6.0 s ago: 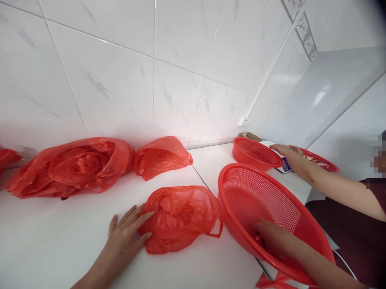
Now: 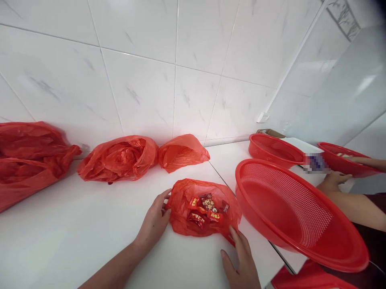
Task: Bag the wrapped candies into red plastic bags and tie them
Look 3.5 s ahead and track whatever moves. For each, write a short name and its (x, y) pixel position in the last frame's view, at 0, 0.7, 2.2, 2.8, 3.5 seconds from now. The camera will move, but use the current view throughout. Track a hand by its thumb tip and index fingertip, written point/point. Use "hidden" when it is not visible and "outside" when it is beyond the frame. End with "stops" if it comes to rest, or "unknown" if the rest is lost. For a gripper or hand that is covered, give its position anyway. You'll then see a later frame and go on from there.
red plastic bag: (204, 209) (198, 209) (207, 212) (204, 219) (205, 223)
left hand: (168, 209)/(172, 191) (161, 204)/(163, 191) (172, 215)/(178, 202) (188, 240)/(195, 240) (199, 221)/(211, 210)
right hand: (227, 248)/(231, 228) (231, 237)/(239, 208) unknown

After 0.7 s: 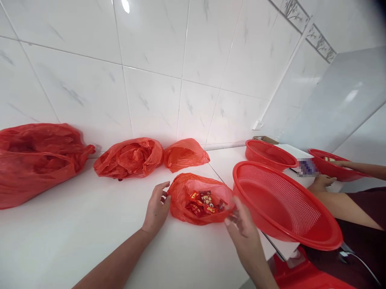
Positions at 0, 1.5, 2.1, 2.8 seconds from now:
red plastic bag: (201, 199) (208, 202) (205, 211) (206, 215)
left hand: (168, 196)/(170, 185) (178, 205)/(184, 193) (192, 226)/(198, 227) (201, 211)/(211, 201)

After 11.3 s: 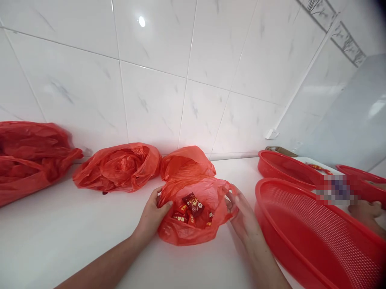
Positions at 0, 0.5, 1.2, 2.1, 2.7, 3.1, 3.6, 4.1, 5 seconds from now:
red plastic bag: (194, 210) (192, 218) (201, 216) (195, 214) (203, 214) (206, 206) (204, 219) (202, 221) (208, 243)
handful of wrapped candies: (192, 211) (195, 212) (199, 213) (194, 207) (203, 212) hidden hidden hidden hidden
left hand: (175, 198)/(169, 187) (171, 199)/(167, 191) (170, 204)/(168, 207) (162, 195)/(158, 203) (196, 191)/(185, 195) (165, 150)/(162, 157) (146, 180)/(147, 165) unknown
right hand: (234, 196)/(229, 187) (215, 211)/(214, 209) (238, 198)/(233, 187) (246, 194)/(240, 192) (232, 197)/(231, 184) (259, 194)/(250, 199) (249, 205)/(244, 195) (217, 212)/(213, 200) (209, 211)/(206, 219)

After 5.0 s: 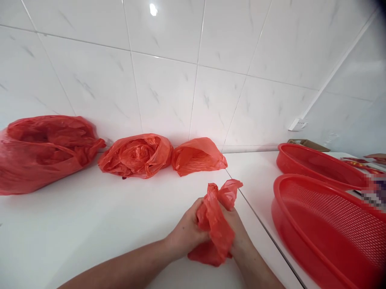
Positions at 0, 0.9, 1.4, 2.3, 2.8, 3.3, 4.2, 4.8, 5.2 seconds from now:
red plastic bag: (214, 229) (208, 234) (199, 218) (201, 221) (205, 225) (202, 238) (203, 246) (204, 245) (203, 237)
left hand: (222, 228)/(219, 210) (197, 211)/(186, 211) unknown
right hand: (216, 200)/(213, 206) (223, 204)/(218, 196) (210, 204)/(205, 206) (218, 201)/(208, 193) (222, 196)/(223, 208) (208, 211)/(202, 206) (196, 213)/(198, 211) (221, 197)/(203, 199) (201, 215)/(202, 196)

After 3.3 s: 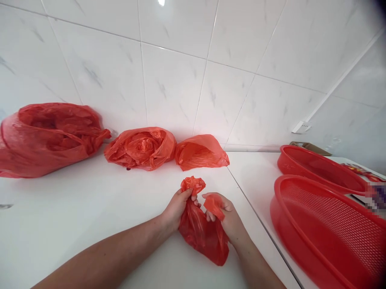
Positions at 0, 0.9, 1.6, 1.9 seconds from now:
left hand: (195, 192)/(193, 198) (209, 198)/(209, 202) (204, 192)/(209, 193) (197, 190)/(203, 184)
right hand: (210, 204)/(205, 199) (199, 205)/(200, 204) (223, 191)/(206, 193) (204, 208)/(205, 190)

